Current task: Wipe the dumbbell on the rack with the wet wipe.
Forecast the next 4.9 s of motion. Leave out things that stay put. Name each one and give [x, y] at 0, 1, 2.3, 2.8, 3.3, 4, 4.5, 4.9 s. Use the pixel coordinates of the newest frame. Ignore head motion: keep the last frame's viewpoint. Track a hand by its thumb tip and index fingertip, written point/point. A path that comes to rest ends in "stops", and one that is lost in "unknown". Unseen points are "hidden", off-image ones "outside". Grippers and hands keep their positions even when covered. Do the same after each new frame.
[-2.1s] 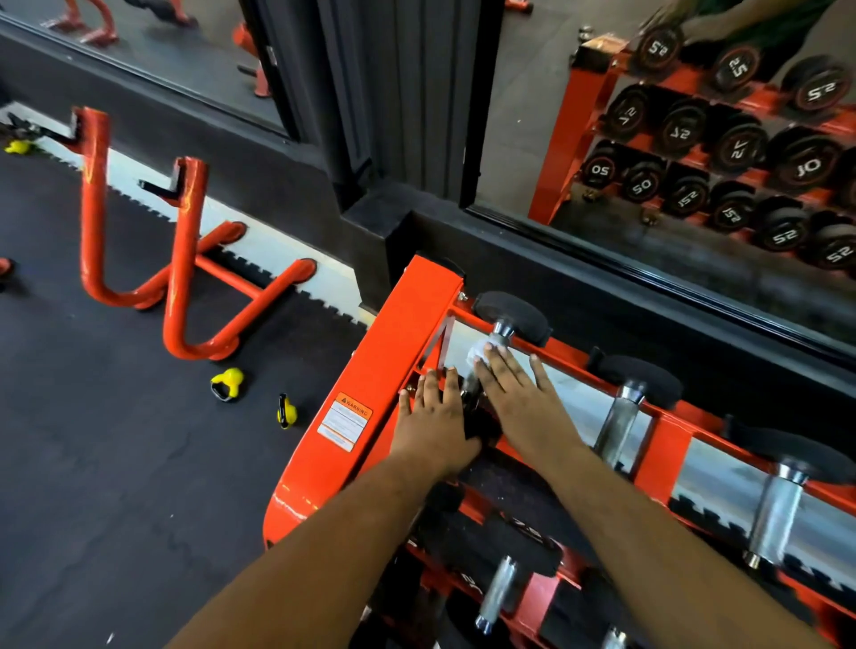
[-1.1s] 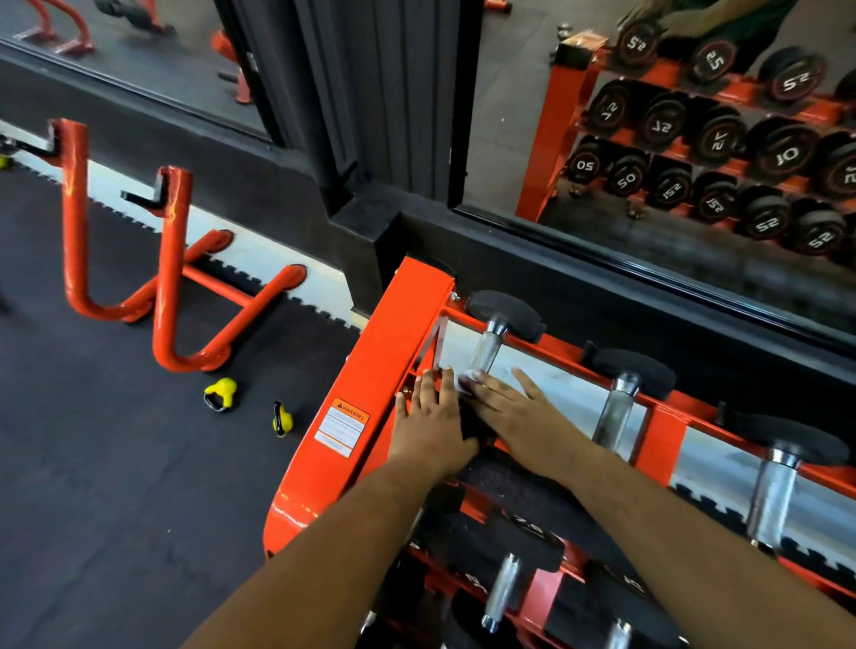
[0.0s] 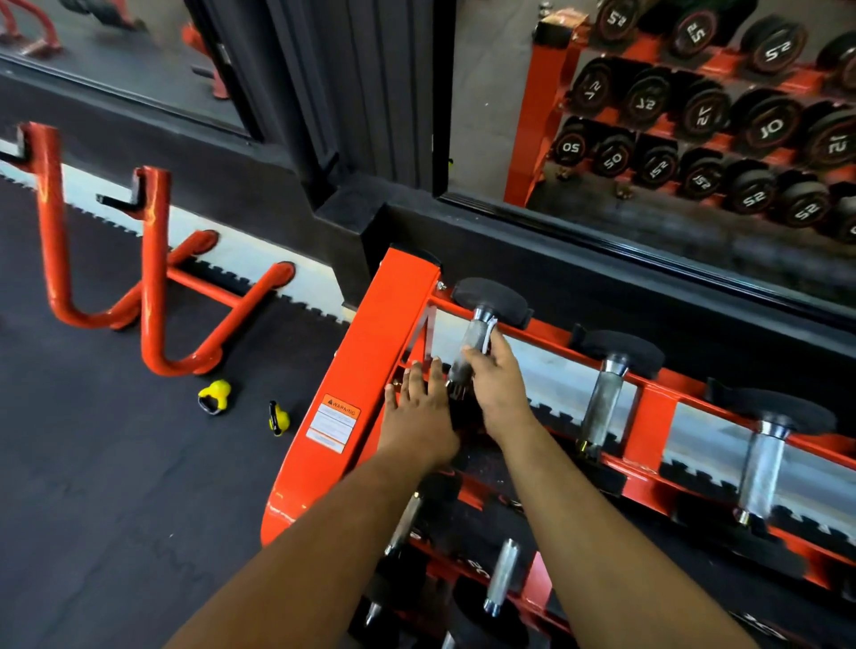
white wet wipe: [490, 332] [471, 329] [600, 399] [614, 390] [613, 421] [640, 397] [617, 392] [598, 389]
left hand: [451, 422]/[431, 352] [469, 421]/[431, 352] [637, 487]/[564, 418] [623, 481]/[564, 409] [609, 477]/[570, 409] [623, 479]/[572, 410] stops
right hand: [463, 345]/[484, 321] [487, 374]/[470, 328] [649, 446]/[597, 411] [632, 441]/[612, 383] [614, 451]/[608, 417] [620, 398]/[619, 372] [619, 382]/[609, 379] [606, 374]/[597, 377]

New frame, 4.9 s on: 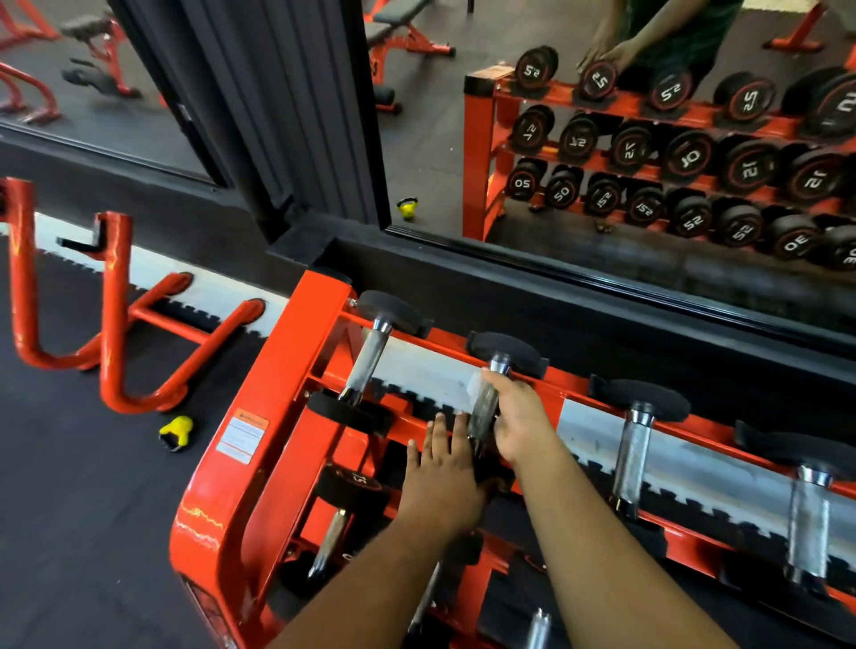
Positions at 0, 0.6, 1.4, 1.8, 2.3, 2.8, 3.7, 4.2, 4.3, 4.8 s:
white wet wipe: [476, 385] [483, 388] [491, 391] [486, 372] [485, 387] [478, 403] [473, 398] [500, 378] [489, 389] [546, 507]
left hand: [499, 469]/[456, 405] [497, 470]/[456, 407] [489, 479]/[453, 406] [496, 470]/[455, 405] [499, 472]/[452, 405] [496, 469]/[454, 405] [496, 473]/[453, 406] [501, 474]/[454, 407] [501, 474]/[455, 407] [524, 508]/[498, 462]
right hand: [479, 370]/[479, 375] [478, 389]/[477, 392] [484, 416]/[480, 385] [510, 422]/[483, 379] [523, 437]/[482, 389] [497, 456]/[474, 400] [481, 393]/[475, 391] [494, 406]/[495, 375] [503, 433]/[482, 389] [566, 519]/[565, 492]

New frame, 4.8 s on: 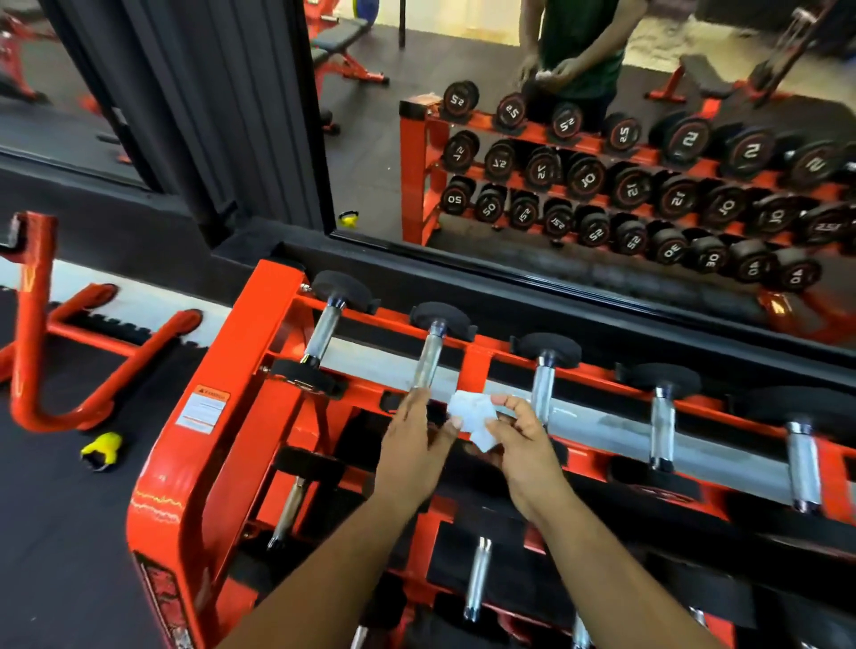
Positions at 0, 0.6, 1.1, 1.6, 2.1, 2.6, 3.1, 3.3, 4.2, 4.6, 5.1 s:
white wet wipe: [473, 416] [650, 585] outside outside [719, 581] [618, 472] [537, 406] [539, 393] [548, 371] [547, 375] [558, 388]
left hand: [456, 417]/[436, 392] [611, 558]/[631, 577] [637, 629]/[627, 602] outside [699, 584]/[709, 588] [594, 480]/[562, 456] [574, 449]/[515, 406] [570, 443]/[512, 401] [565, 445]/[515, 398] [563, 445]/[515, 397] [557, 445]/[515, 399]
right hand: [488, 423]/[486, 402] [673, 585]/[673, 561] outside/[683, 635] outside/[685, 645] [739, 577]/[742, 580] [624, 468]/[610, 452] [559, 437]/[531, 418] [573, 419]/[534, 394] [562, 414]/[543, 367] [555, 418]/[540, 373] [551, 400]/[554, 374]

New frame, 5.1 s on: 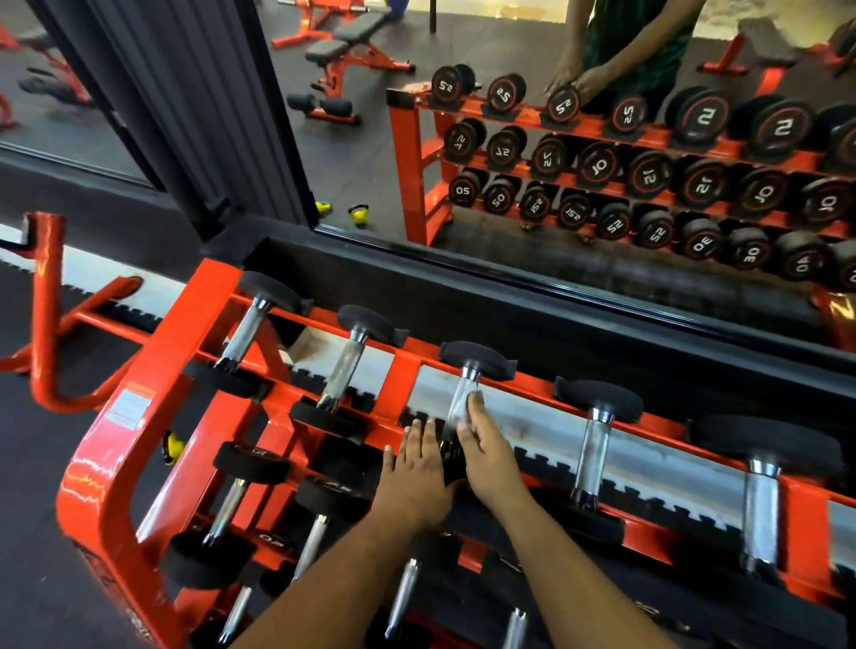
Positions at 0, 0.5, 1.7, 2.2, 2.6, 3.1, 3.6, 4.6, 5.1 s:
white wet wipe: [472, 405] [470, 415] [472, 426] [477, 397] [454, 386] [475, 405] [450, 420] [441, 424] [460, 395]
right hand: [458, 419]/[473, 389] [457, 413]/[466, 397] [468, 428]/[466, 407] [469, 369]/[463, 377] [456, 378]/[457, 378] [462, 383]/[457, 387] [451, 407]/[446, 411] [466, 461]/[433, 430] [495, 435]/[457, 392]

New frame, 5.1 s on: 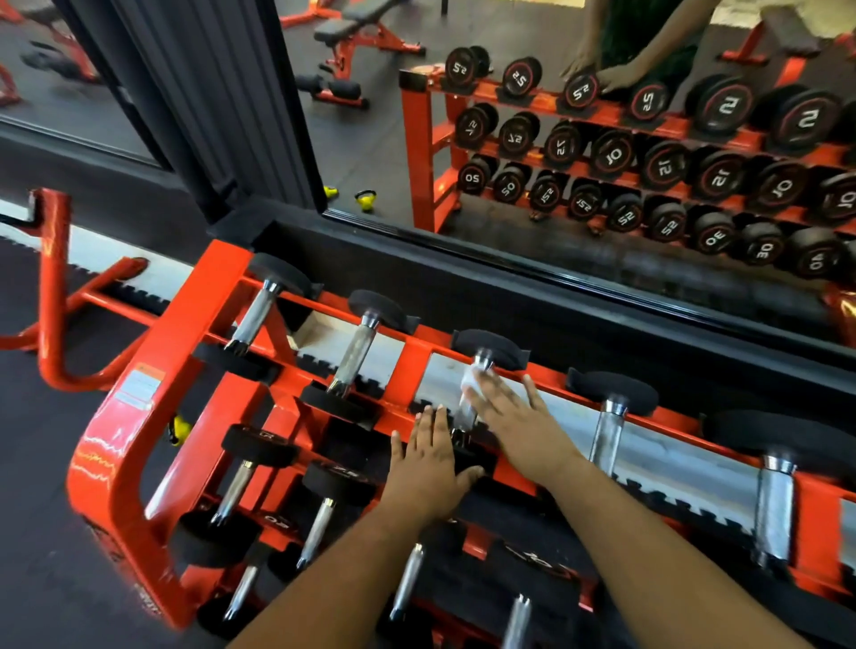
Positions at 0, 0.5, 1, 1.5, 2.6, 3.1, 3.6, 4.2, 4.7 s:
white wet wipe: [472, 383] [489, 389] [457, 397] [499, 437] outside outside outside [692, 552] [595, 468]
left hand: [481, 459]/[437, 401] [477, 459]/[437, 402] [478, 460]/[438, 400] [484, 459]/[441, 406] outside outside outside [652, 549]/[608, 506] [633, 524]/[568, 460]
right hand: [507, 424]/[470, 380] [477, 392]/[496, 369] [465, 378]/[458, 392] [512, 430]/[501, 428] outside outside outside [705, 549]/[692, 536] [622, 512]/[583, 469]

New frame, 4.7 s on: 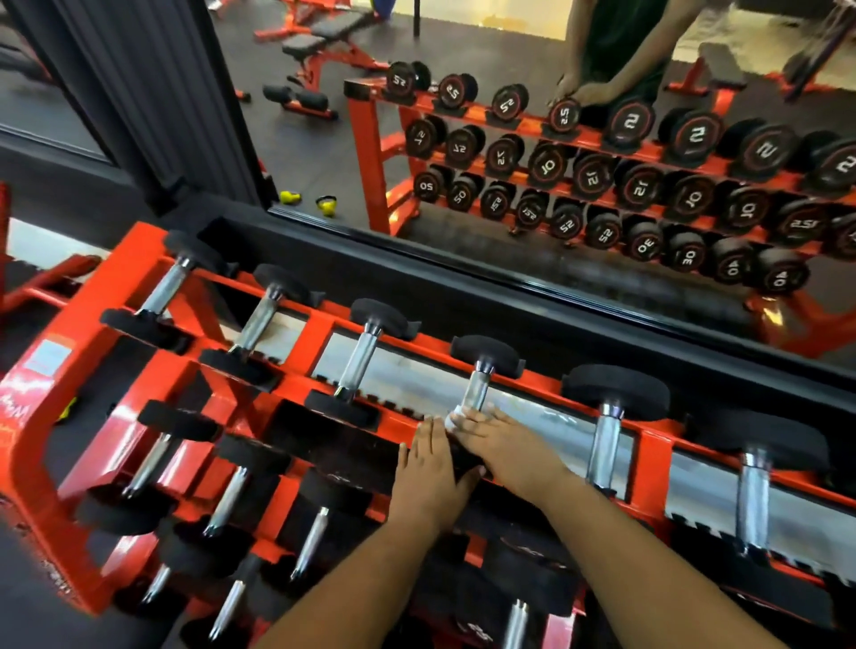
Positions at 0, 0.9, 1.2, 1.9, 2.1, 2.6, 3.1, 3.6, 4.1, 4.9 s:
white wet wipe: [457, 418] [460, 407] [460, 414] [481, 380] [480, 408] [482, 400] [489, 386] [487, 394] [466, 385] [459, 396]
left hand: [479, 461]/[433, 411] [482, 461]/[441, 403] [480, 464]/[439, 401] [480, 464]/[443, 398] [467, 458]/[445, 400] [461, 465]/[448, 403] [474, 463]/[444, 398] [480, 463]/[445, 398] stops
right hand: [479, 455]/[446, 419] [494, 441]/[456, 400] [489, 455]/[453, 408] [480, 416]/[477, 371] [465, 430]/[477, 399] [461, 417]/[483, 389] [469, 390]/[486, 373] [483, 381]/[478, 375] [470, 377]/[466, 380] [462, 388]/[455, 394]

